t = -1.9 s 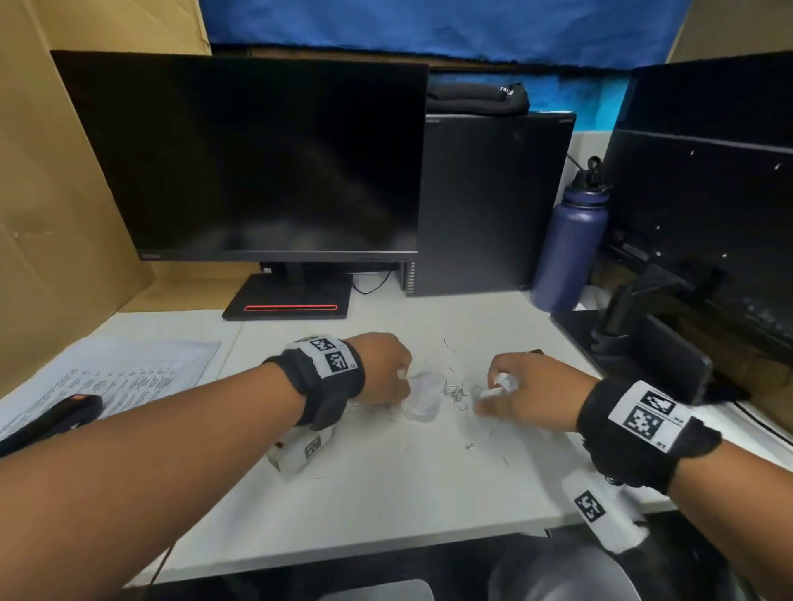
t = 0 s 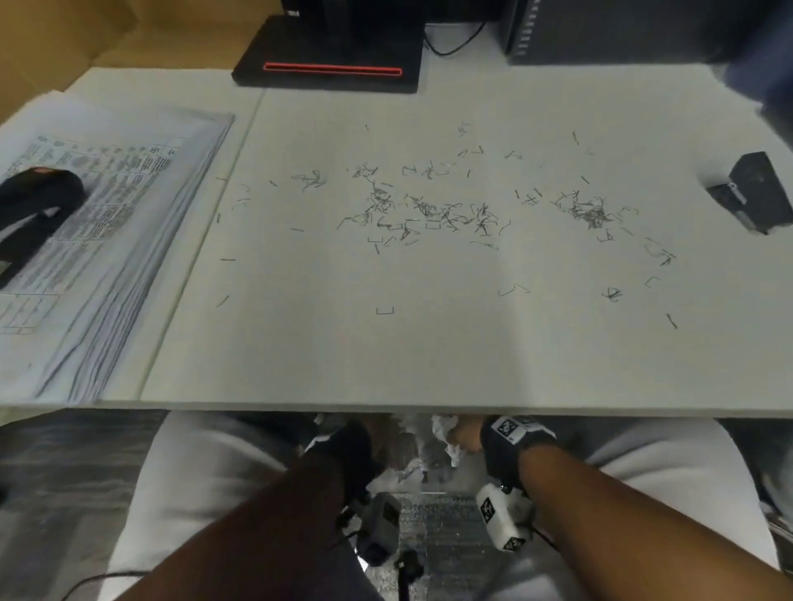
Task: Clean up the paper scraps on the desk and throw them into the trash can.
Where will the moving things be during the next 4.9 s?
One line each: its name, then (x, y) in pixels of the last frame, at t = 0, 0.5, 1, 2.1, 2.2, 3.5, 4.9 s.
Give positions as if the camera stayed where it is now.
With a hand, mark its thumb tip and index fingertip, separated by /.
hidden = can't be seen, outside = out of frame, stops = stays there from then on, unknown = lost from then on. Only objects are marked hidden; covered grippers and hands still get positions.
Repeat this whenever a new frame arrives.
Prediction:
pile of loose metal staples: (446, 214) (446, 214) (446, 214) (462, 222) (452, 220) (468, 226) (464, 246)

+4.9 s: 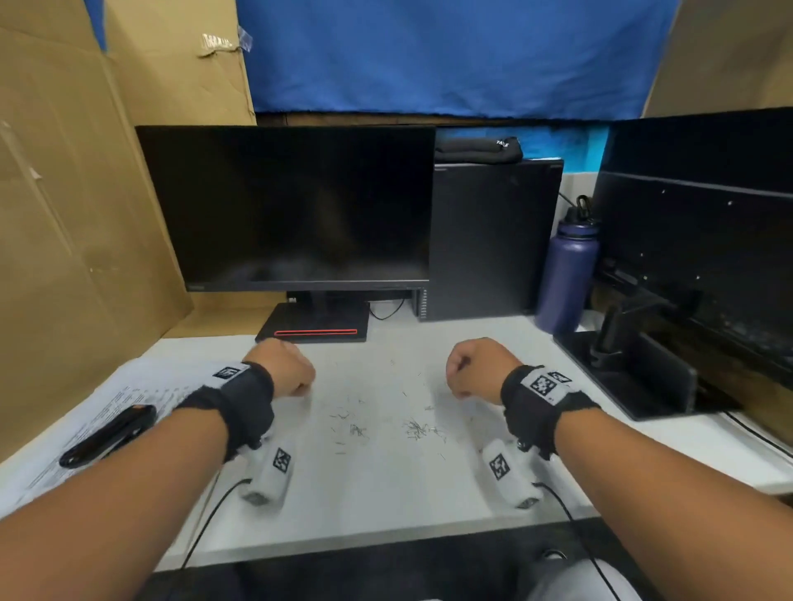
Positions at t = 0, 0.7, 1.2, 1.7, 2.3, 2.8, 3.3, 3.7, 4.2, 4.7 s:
pile of loose metal staples: (409, 429) (409, 429) (409, 429) (409, 429) (409, 429) (409, 429) (409, 429) (409, 429) (403, 435) (419, 444)
left hand: (304, 377)/(311, 375) (299, 397)/(306, 394) (402, 541)/(379, 571) outside outside (268, 492)/(249, 451) (313, 448)/(264, 424) (320, 461)/(298, 438) (352, 424)/(327, 383) (386, 418)/(382, 367)
right hand: (461, 381)/(452, 381) (473, 394)/(473, 387) (431, 500)/(463, 528) outside (403, 587)/(394, 596) (490, 461)/(478, 450) (471, 466)/(481, 418) (464, 394)/(487, 367) (425, 388)/(455, 361) (408, 367)/(410, 343)

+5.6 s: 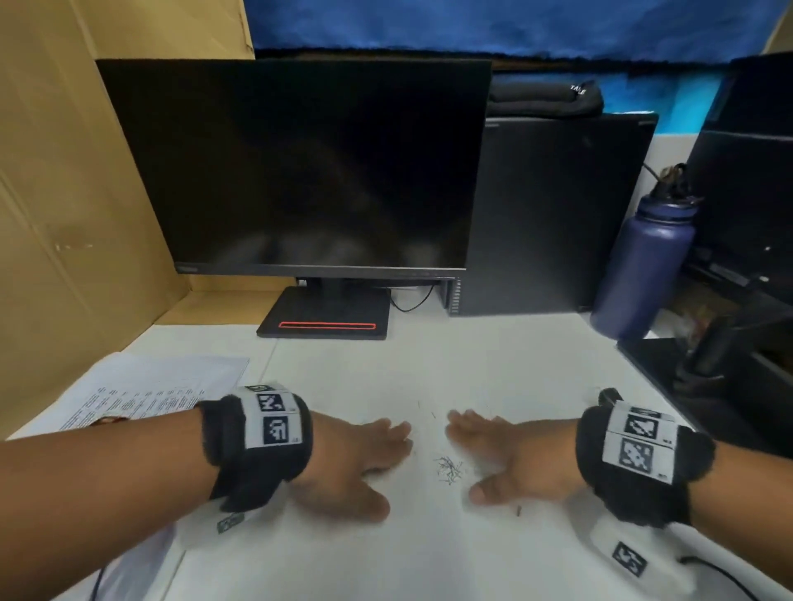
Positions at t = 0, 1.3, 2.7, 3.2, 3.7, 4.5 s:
pile of loose metal staples: (446, 470) (461, 492) hidden (422, 514) stops
left hand: (387, 505)/(408, 434) (349, 468)/(366, 470) (368, 491)/(380, 499) (364, 488)/(366, 473) (304, 409)/(315, 394) outside
right hand: (462, 494)/(449, 423) (474, 531)/(474, 487) (470, 497)/(481, 512) (487, 495)/(476, 490) (565, 443)/(566, 427) outside

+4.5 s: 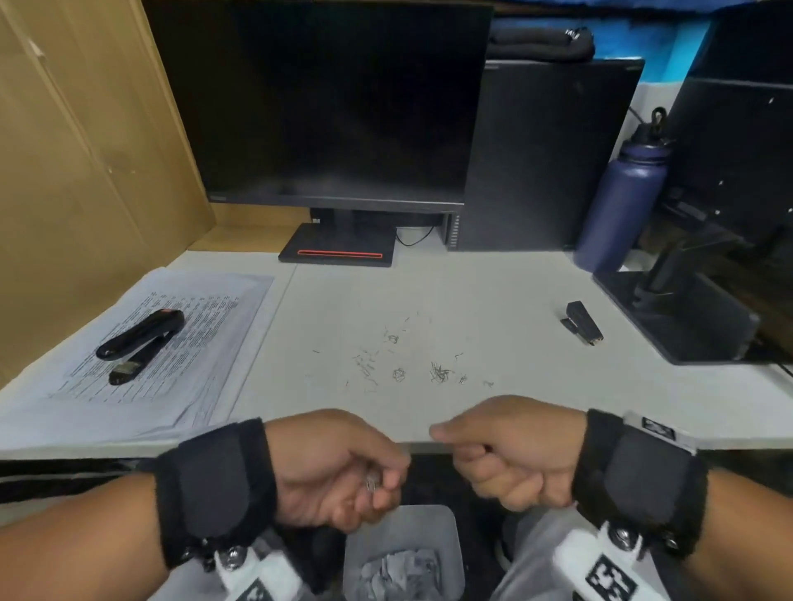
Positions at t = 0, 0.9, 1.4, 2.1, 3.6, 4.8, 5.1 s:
left hand: (404, 473)/(385, 481) (405, 491)/(397, 521) (408, 543)/(409, 564) (398, 434)/(361, 364) (378, 360)/(392, 325) (396, 385)/(408, 366) (359, 357)/(356, 350)
right hand: (431, 429)/(478, 447) (425, 485)/(430, 508) (424, 519)/(399, 522) (449, 421)/(476, 373) (438, 379)/(428, 336) (425, 409)/(410, 360) (493, 374)/(499, 367)

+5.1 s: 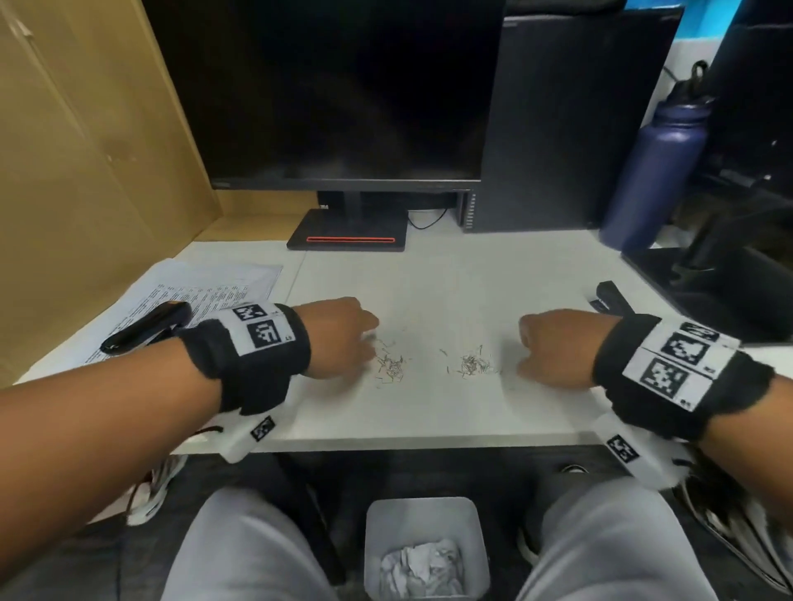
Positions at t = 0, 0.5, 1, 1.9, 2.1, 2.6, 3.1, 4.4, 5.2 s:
pile of loose metal staples: (431, 366) (453, 362) (430, 364) (414, 386) (411, 383) (411, 375) stops
left hand: (374, 345)/(370, 338) (391, 351)/(398, 358) (373, 351)/(377, 363) (400, 375)/(402, 383) (395, 369)/(406, 377) (356, 283)/(357, 279) (347, 288)/(354, 291) (425, 494)/(426, 509) unknown
right hand: (521, 360)/(525, 353) (473, 357)/(473, 350) (470, 368)/(477, 357) (465, 377)/(453, 387) (465, 372)/(456, 378) (518, 270)/(535, 267) (529, 300)/(530, 290) (480, 495)/(491, 503) (466, 492)/(474, 505)

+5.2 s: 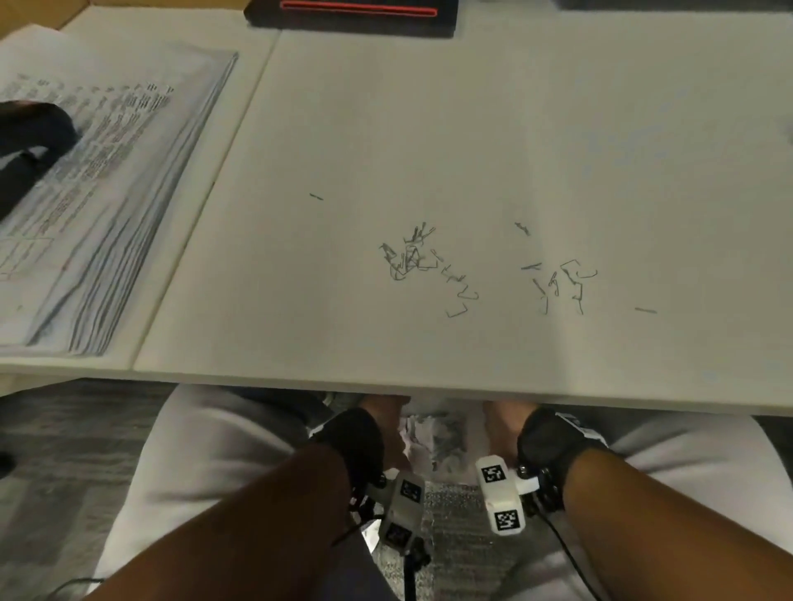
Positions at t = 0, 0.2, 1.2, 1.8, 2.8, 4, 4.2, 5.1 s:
pile of loose metal staples: (452, 266) (452, 266) (414, 255) hidden (516, 266) (547, 277) stops
right hand: (492, 393)/(497, 403) (458, 370)/(464, 390) (562, 268)/(494, 189) (506, 374)/(414, 286) (589, 334)/(552, 276) outside/(314, 448) (370, 394)/(384, 296) (632, 526)/(622, 519)

